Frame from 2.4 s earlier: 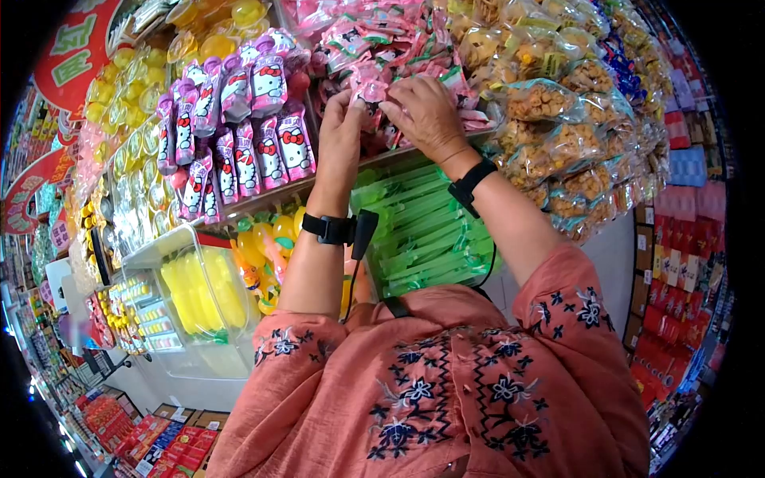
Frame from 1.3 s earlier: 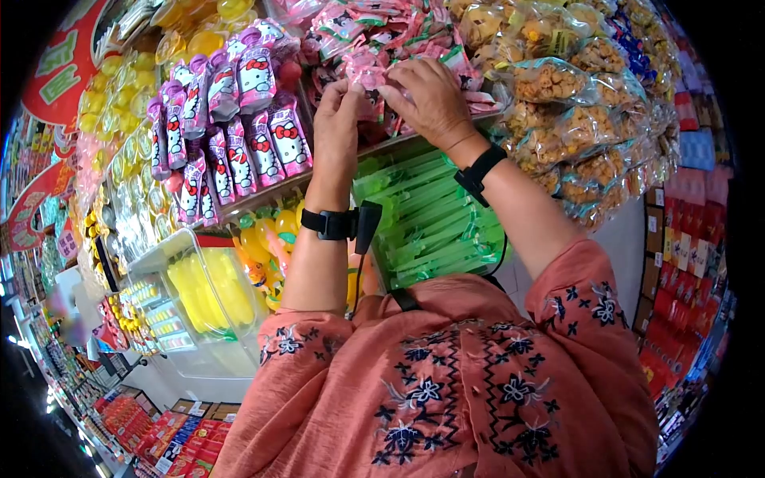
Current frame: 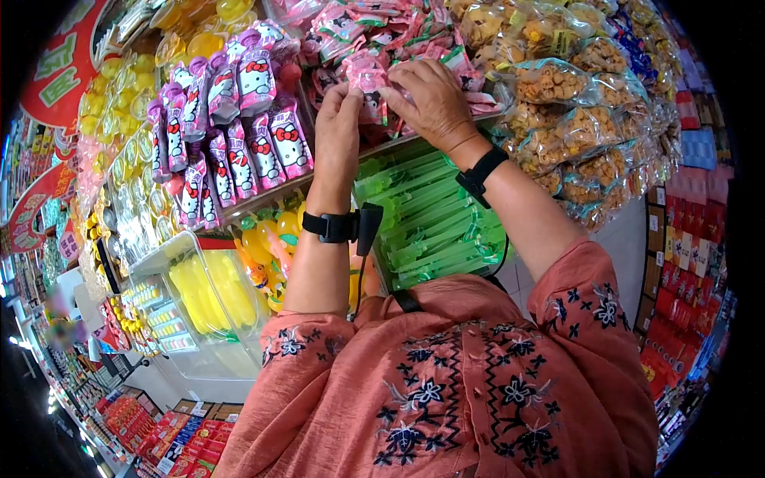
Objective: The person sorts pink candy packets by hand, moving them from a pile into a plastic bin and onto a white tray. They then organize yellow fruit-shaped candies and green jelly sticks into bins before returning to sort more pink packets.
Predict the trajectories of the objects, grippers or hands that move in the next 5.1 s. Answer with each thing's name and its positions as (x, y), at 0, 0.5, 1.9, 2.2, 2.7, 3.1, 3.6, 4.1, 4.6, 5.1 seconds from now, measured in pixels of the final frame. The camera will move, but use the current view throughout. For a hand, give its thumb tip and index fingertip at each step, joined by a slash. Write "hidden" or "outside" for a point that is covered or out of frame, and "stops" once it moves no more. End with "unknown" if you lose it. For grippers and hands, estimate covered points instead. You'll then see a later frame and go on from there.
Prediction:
left hand: (358, 91)/(364, 88) (362, 92)/(364, 89) (398, 27)/outside (389, 30)/outside (371, 60)/(368, 38) (384, 16)/(348, 3) (378, 17)/(323, 16) (424, 50)/(378, 35) (372, 16)/(331, 18) (404, 38)/(360, 35)
right hand: (384, 93)/(397, 78) (386, 92)/(397, 82) (397, 88)/(406, 80) stops

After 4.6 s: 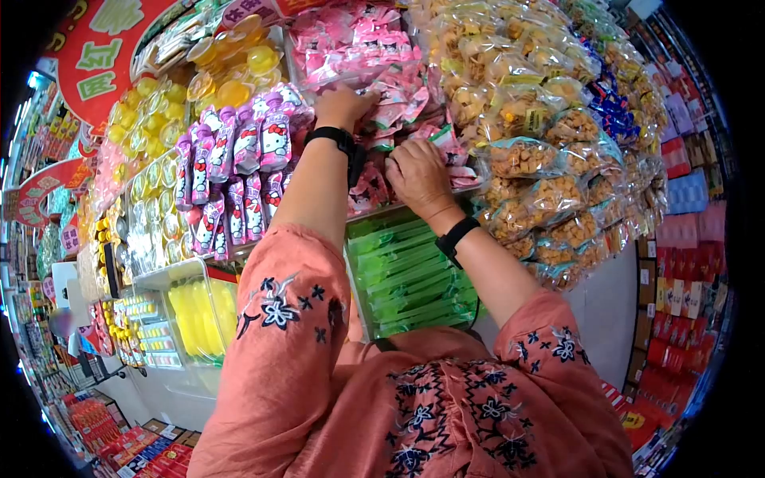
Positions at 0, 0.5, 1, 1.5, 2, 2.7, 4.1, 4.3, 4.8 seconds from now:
left hand: (378, 92)/(344, 88) (402, 117)/(367, 109) (346, 118)/(338, 114) (358, 99)/(342, 90) (406, 121)/(373, 120) (399, 131)/(372, 117) (375, 200)/(346, 170) (379, 194)/(362, 163) (402, 191)/(392, 135)
right hand: (391, 162)/(397, 159) (392, 164)/(398, 159) (393, 162)/(399, 160) (394, 160)/(400, 160) (395, 161)/(400, 159) (396, 162)/(399, 157) (428, 236)/(428, 212) stops

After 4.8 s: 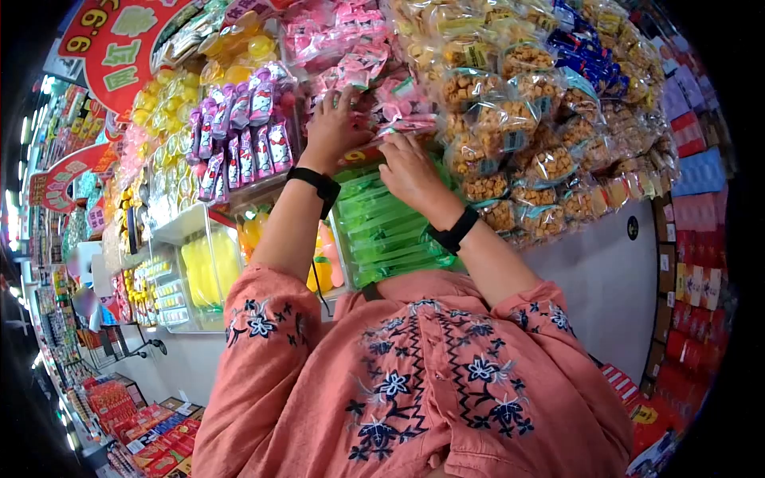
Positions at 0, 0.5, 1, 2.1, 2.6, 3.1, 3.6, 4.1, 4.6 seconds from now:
clear plastic bin: (200, 265) (200, 265) (200, 265) (200, 280) (224, 274) (229, 256) stops
left hand: (368, 135)/(352, 88) (355, 121)/(336, 88) (348, 129)/(317, 105) (213, 285)/(210, 286) (265, 273)/(258, 272) (293, 228)/(260, 213) (356, 132)/(327, 104) (356, 137)/(333, 111) (350, 127)/(331, 116)
right hand: (385, 166)/(385, 149) (381, 164)/(382, 146) (380, 163)/(381, 147) (380, 163)/(381, 150) (381, 164)/(384, 150) (377, 151)/(378, 133) (381, 153)/(384, 139) (391, 167)/(396, 152) (391, 167)/(394, 155)

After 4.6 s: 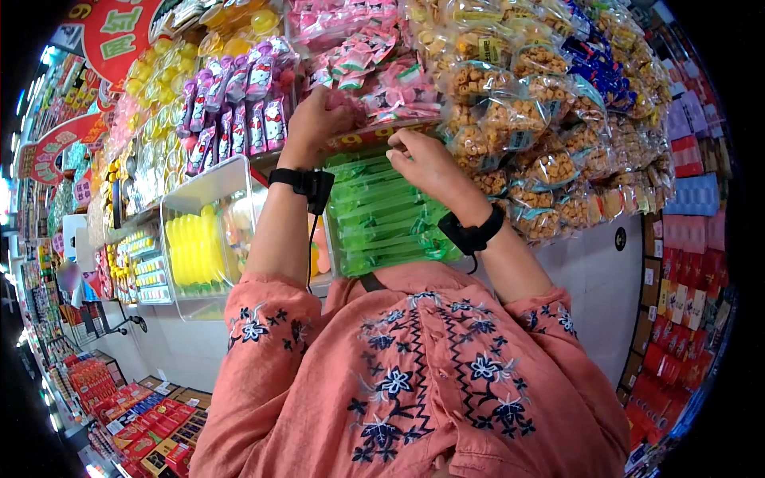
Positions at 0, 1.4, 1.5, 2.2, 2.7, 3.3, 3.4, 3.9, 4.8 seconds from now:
small bunch of pink candy packets: (339, 108) (255, 222) (255, 222) (255, 222) (255, 222) (255, 222) (255, 222) (255, 222) hidden
few pink candy packets: hidden hidden hidden (366, 48) (367, 49) (356, 47) (339, 42) (205, 197) hidden
left hand: (350, 109)/(331, 96) (260, 133)/(226, 107) (339, 101)/(307, 56) (365, 78)/(369, 40) (362, 61)/(366, 44) (357, 54)/(357, 40) (346, 52)/(355, 37) (212, 204)/(207, 181) (415, 64)/(398, 37)
right hand: (390, 154)/(395, 142) (373, 144)/(376, 137) (376, 143)/(379, 132) (388, 141)/(391, 129) (389, 139)/(391, 127) (388, 140)/(392, 129) (387, 140)/(391, 129) (383, 137)/(386, 123) (395, 131)/(397, 122)

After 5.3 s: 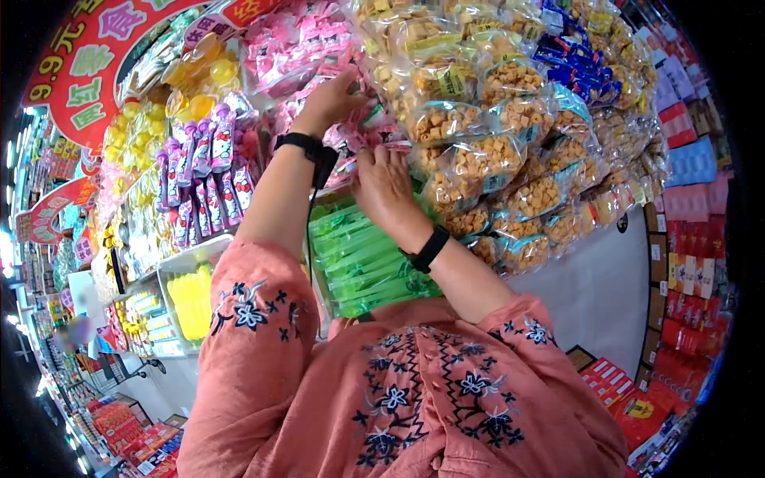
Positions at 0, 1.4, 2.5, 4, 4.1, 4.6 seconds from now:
handful of pink candy packets: (362, 105) (358, 110) (353, 115) (233, 155) (200, 194) (205, 298)
left hand: (369, 102)/(355, 84) (363, 120)/(352, 106) (356, 124)/(353, 112) (229, 175)/(227, 147) (194, 224)/(188, 193) (198, 313)/(182, 300)
right hand: (359, 177)/(365, 159) (365, 151)/(367, 114) (360, 154)/(370, 114) (244, 196)/(245, 164) (217, 236)/(210, 207) (217, 323)/(202, 301)

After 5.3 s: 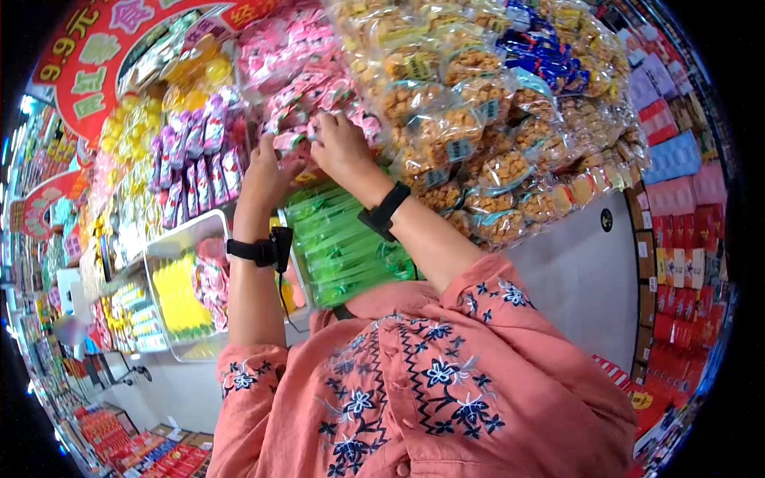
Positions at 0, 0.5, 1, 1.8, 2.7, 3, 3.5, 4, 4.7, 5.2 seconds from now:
handful of pink candy packets: (293, 141) (302, 132) (301, 125) (304, 118) (310, 113) (308, 109) (305, 104) (243, 101) (185, 287) (211, 262)
left hand: (301, 163)/(271, 134) (304, 144)/(272, 125) (300, 141)/(271, 129) (296, 122)/(282, 133) (298, 122)/(293, 121) (299, 117)/(297, 118) (297, 107)/(294, 100) (240, 100)/(233, 86) (172, 287)/(168, 282) (177, 219)/(163, 209)
right hand: (317, 141)/(325, 127) (309, 154)/(322, 125) (312, 147)/(320, 128) (305, 130)/(331, 117) (304, 127)/(329, 115) (302, 126)/(326, 114) (303, 116)/(321, 95) (253, 116)/(272, 72) (188, 291)/(177, 258) (257, 149)/(262, 143)

